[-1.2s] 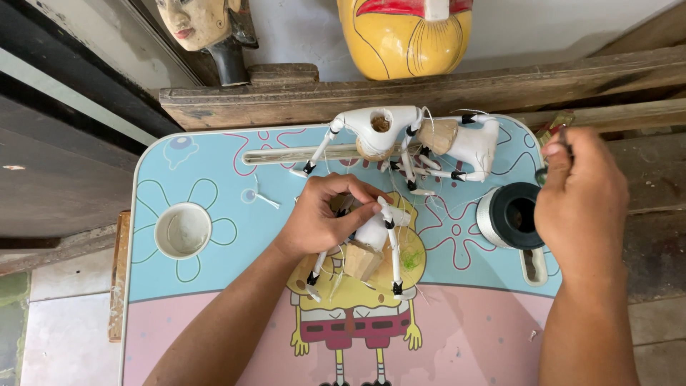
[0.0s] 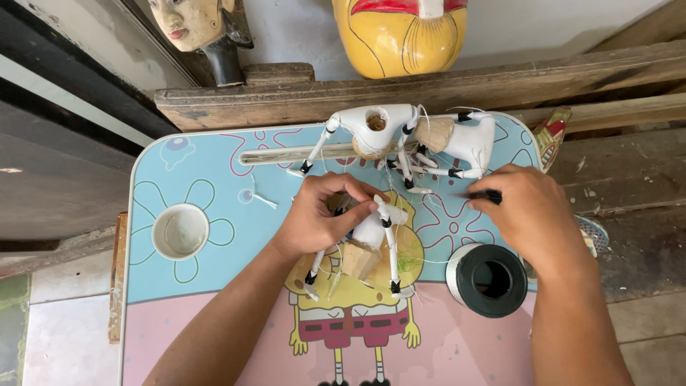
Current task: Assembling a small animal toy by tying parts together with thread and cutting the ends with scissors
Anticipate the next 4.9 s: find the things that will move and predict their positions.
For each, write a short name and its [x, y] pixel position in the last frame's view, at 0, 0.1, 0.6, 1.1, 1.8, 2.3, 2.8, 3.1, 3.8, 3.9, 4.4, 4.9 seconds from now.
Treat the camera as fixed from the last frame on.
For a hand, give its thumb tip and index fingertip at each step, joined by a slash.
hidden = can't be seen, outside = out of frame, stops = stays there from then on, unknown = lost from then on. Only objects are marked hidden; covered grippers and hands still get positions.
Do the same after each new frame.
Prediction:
black and green scissors: [482, 195] [480, 199] [500, 200] [500, 200] [500, 200] [500, 200] [500, 200] [500, 200] [500, 200] hidden hidden hidden
black spool of white thread: [488, 280] [488, 280] [488, 280] [488, 280] [468, 287] [456, 236] stops
strand of white thread: [433, 262] [433, 262] [431, 253] [452, 201] [500, 255] [472, 202] [478, 216] [462, 238] [436, 198] [420, 209] [409, 197] [431, 173]
right hand: [470, 202]/[465, 194] [471, 215]/[473, 194] [447, 254]/[453, 266] [471, 184]/[462, 184] [485, 288]/[501, 266] [473, 257]/[477, 206] [503, 275]/[521, 257] [491, 288]/[493, 280] [460, 197]/[452, 189] [450, 204]/[437, 201] [444, 199]/[432, 192] [463, 186]/[467, 176]

